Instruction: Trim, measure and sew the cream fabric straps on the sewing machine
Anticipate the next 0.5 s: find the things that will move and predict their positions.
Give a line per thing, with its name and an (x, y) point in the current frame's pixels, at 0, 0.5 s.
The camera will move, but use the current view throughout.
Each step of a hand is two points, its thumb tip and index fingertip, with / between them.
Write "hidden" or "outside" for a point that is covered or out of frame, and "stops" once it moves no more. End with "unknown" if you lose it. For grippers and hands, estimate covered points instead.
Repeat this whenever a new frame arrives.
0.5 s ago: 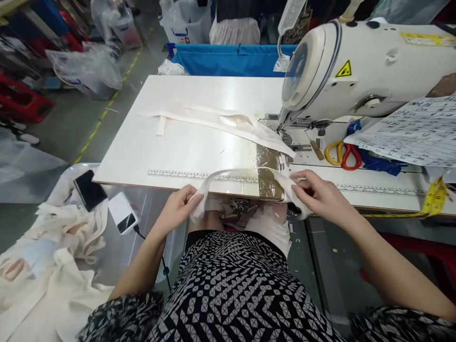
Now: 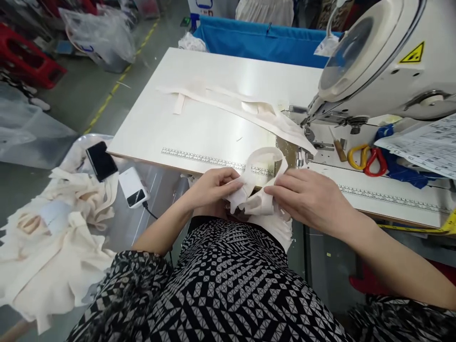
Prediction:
cream fabric strap: (259, 171) (244, 206)
left hand: (245, 185)/(240, 188) (256, 185)/(247, 193)
right hand: (277, 192)/(267, 194) (260, 188)/(263, 193)

